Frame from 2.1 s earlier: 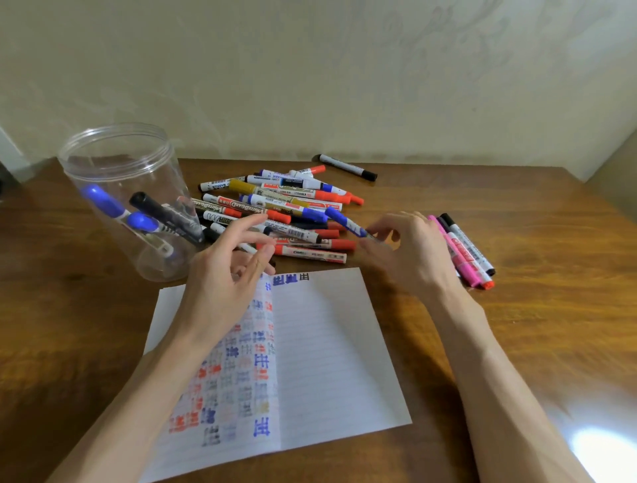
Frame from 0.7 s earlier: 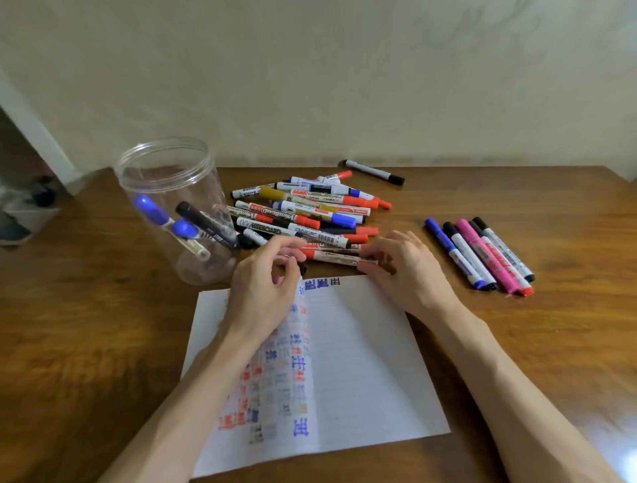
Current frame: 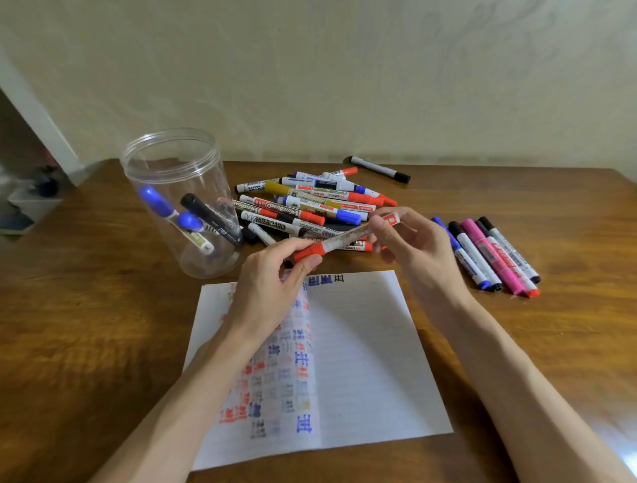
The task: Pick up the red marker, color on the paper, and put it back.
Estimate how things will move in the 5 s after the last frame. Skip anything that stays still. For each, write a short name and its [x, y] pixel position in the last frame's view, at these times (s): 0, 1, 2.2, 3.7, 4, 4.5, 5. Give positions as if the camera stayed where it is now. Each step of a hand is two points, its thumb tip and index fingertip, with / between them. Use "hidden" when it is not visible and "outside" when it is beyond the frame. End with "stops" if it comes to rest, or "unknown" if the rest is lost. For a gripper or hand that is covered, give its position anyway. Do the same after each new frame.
red marker: [346, 237] [360, 244] [400, 234] [391, 242] stops
red marker cap: [308, 253] [321, 261] [307, 272] [303, 248] stops
left hand: [317, 256]/[319, 237] [332, 267]/[332, 256] [316, 271]/[318, 271] [311, 243]/[313, 250] stops
right hand: [375, 222]/[368, 228] [344, 235]/[340, 260] [368, 229]/[370, 240] [361, 246]/[365, 251] [359, 249]/[363, 256] [360, 248]/[364, 253] [363, 249]/[368, 257]

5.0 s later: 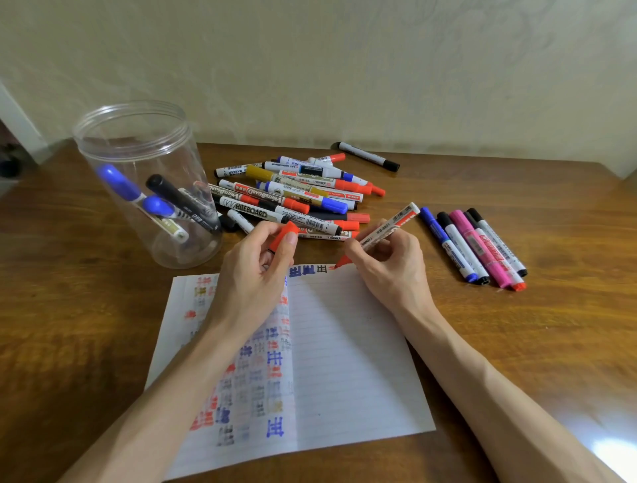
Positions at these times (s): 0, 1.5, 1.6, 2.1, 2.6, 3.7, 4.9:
red marker: [380, 233] [377, 237] [380, 234] [381, 235] [379, 236] [361, 237] [339, 255]
red marker cap: [284, 236] [283, 235] [283, 235] [283, 235] [283, 235] [313, 251] [301, 253]
left hand: [293, 231]/[296, 236] [292, 230]/[295, 235] [291, 230]/[295, 235] [291, 230]/[294, 235] [291, 231]/[294, 235] [311, 261]/[312, 242] [302, 253]/[308, 238]
right hand: [349, 240]/[354, 248] [347, 245]/[348, 249] [348, 241]/[350, 244] [350, 242]/[351, 245] [348, 245]/[352, 250] [348, 232]/[349, 235] [346, 257]/[340, 244]

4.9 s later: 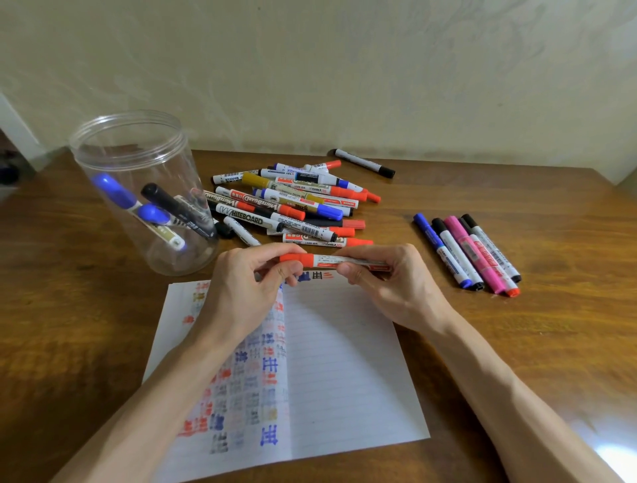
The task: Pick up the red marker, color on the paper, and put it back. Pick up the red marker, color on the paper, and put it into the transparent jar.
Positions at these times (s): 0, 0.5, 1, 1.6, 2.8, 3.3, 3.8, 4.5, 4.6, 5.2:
red marker: [334, 262] [353, 258] [413, 230] [434, 236] [432, 255] stops
red marker: [326, 241] [326, 241] [326, 241] [326, 241] [297, 223] [343, 243] [354, 240] [351, 245] [355, 243] [362, 237]
red marker cap: [296, 260] [312, 248] [390, 210] [416, 220] [415, 225] stops
red marker cap: [359, 243] [359, 243] [359, 243] [359, 243] [328, 244] [300, 261] [310, 255] [306, 260] [311, 258] [316, 259]
left hand: [297, 260]/[303, 245] [311, 256]/[307, 211] [308, 252]/[309, 218] [284, 243]/[295, 223] [311, 252]/[314, 236] [318, 265]/[323, 240] [314, 252]/[312, 279] [320, 268]/[325, 259] [317, 261]/[323, 268] [317, 257]/[335, 269]
right hand: [341, 263]/[336, 250] [347, 263]/[347, 245] [399, 234]/[411, 231] [411, 237]/[420, 221] [333, 252]/[340, 253] [336, 240]/[329, 261] [339, 239]/[331, 257] [333, 235]/[327, 260] [335, 233]/[327, 259] [334, 236]/[328, 253]

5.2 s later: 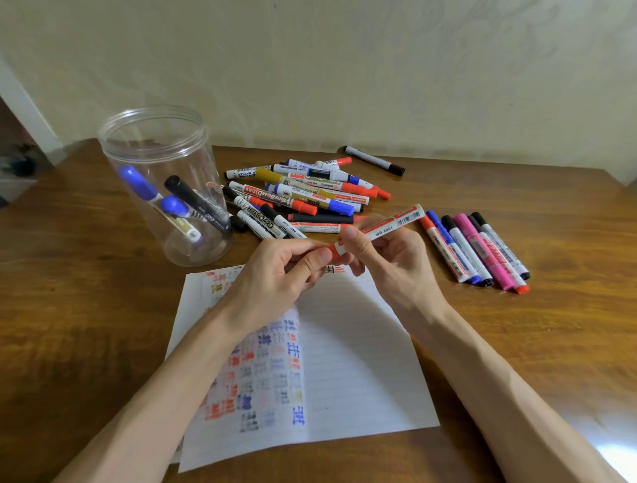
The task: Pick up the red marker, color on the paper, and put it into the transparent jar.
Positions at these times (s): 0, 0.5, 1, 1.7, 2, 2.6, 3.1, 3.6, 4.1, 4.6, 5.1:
red marker: [372, 233] [359, 238] [403, 229] [381, 237] [390, 233] [385, 236] [390, 235] [383, 237] [387, 235] [388, 234] [395, 232]
red marker cap: [330, 252] [318, 255] [297, 239] [291, 249] [291, 247] [292, 247] [292, 247] [293, 247] [292, 247] [292, 246] [300, 248]
left hand: [331, 250]/[349, 262] [331, 255]/[330, 257] [301, 237]/[307, 243] [304, 246]/[304, 243] [303, 246]/[305, 240] [304, 246]/[304, 238] [305, 246]/[305, 238] [305, 246]/[305, 238] [304, 244]/[305, 237] [305, 245]/[305, 237] [309, 254]/[315, 241]
right hand: [348, 230]/[341, 246] [343, 232]/[340, 255] [375, 229]/[373, 249] [356, 239]/[358, 255] [363, 235]/[363, 249] [359, 240]/[360, 251] [366, 241]/[365, 252] [356, 239]/[359, 252] [362, 240]/[362, 253] [364, 239]/[363, 252] [370, 238]/[368, 250]

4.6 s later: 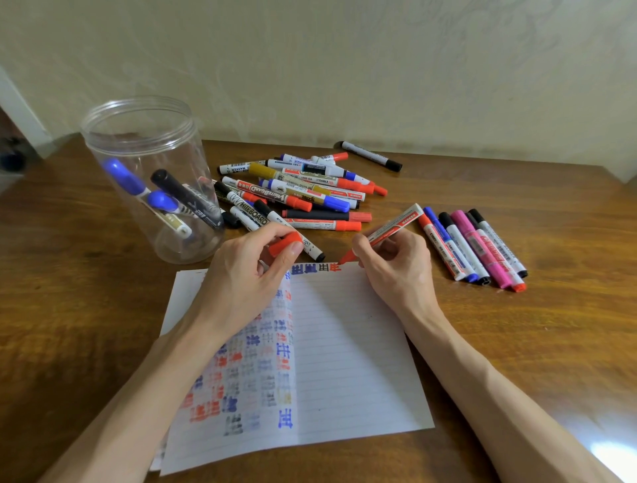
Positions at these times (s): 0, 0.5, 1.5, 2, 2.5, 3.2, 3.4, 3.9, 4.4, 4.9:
red marker: [384, 231] [391, 229] [348, 246] [334, 254] [329, 254] [274, 193] [223, 117] outside [144, 129] [157, 140]
red marker cap: [285, 243] [293, 246] [303, 253] [296, 249] [290, 248] [239, 132] [193, 67] outside [106, 68] [134, 101]
left hand: [298, 242]/[299, 234] [302, 252]/[309, 238] [309, 262]/[313, 245] [294, 249]/[306, 235] [286, 249]/[300, 235] [241, 141]/[242, 129] [196, 82]/[196, 71] outside [123, 83]/[112, 70] [139, 104]/[126, 72]
right hand: [359, 236]/[358, 249] [365, 235]/[363, 247] [332, 250]/[331, 244] [343, 259]/[335, 252] [333, 254]/[327, 248] [299, 286]/[302, 235] [271, 320]/[265, 289] [264, 334]/[252, 304] [265, 338]/[256, 310] [267, 331]/[256, 303]

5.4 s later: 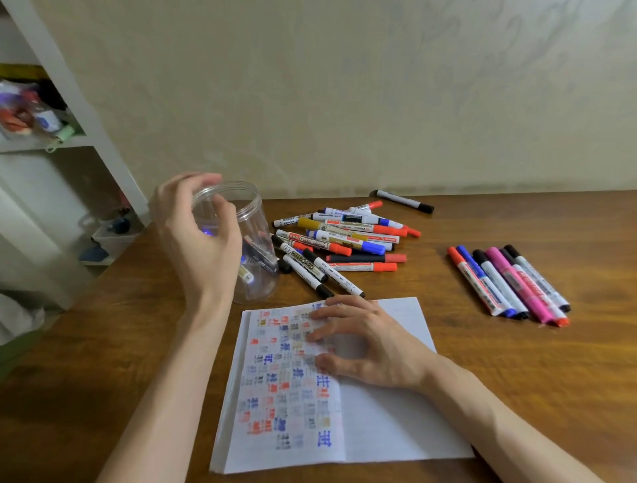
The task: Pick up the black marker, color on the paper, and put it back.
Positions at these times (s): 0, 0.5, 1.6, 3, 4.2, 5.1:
black marker: [334, 275] [334, 275] [382, 265] [394, 278] stops
red marker cap: [228, 215] [235, 237] stops
left hand: [217, 200]/[218, 182] [324, 270]/[331, 248] [355, 282]/[356, 264] [372, 296]/[376, 312] [367, 291]/[360, 306] [366, 292]/[365, 306]
right hand: [316, 359]/[308, 336] [322, 343]/[320, 325] [422, 239]/[414, 246] [385, 266]/[382, 293] [383, 265]/[380, 292] [382, 273]/[376, 279]

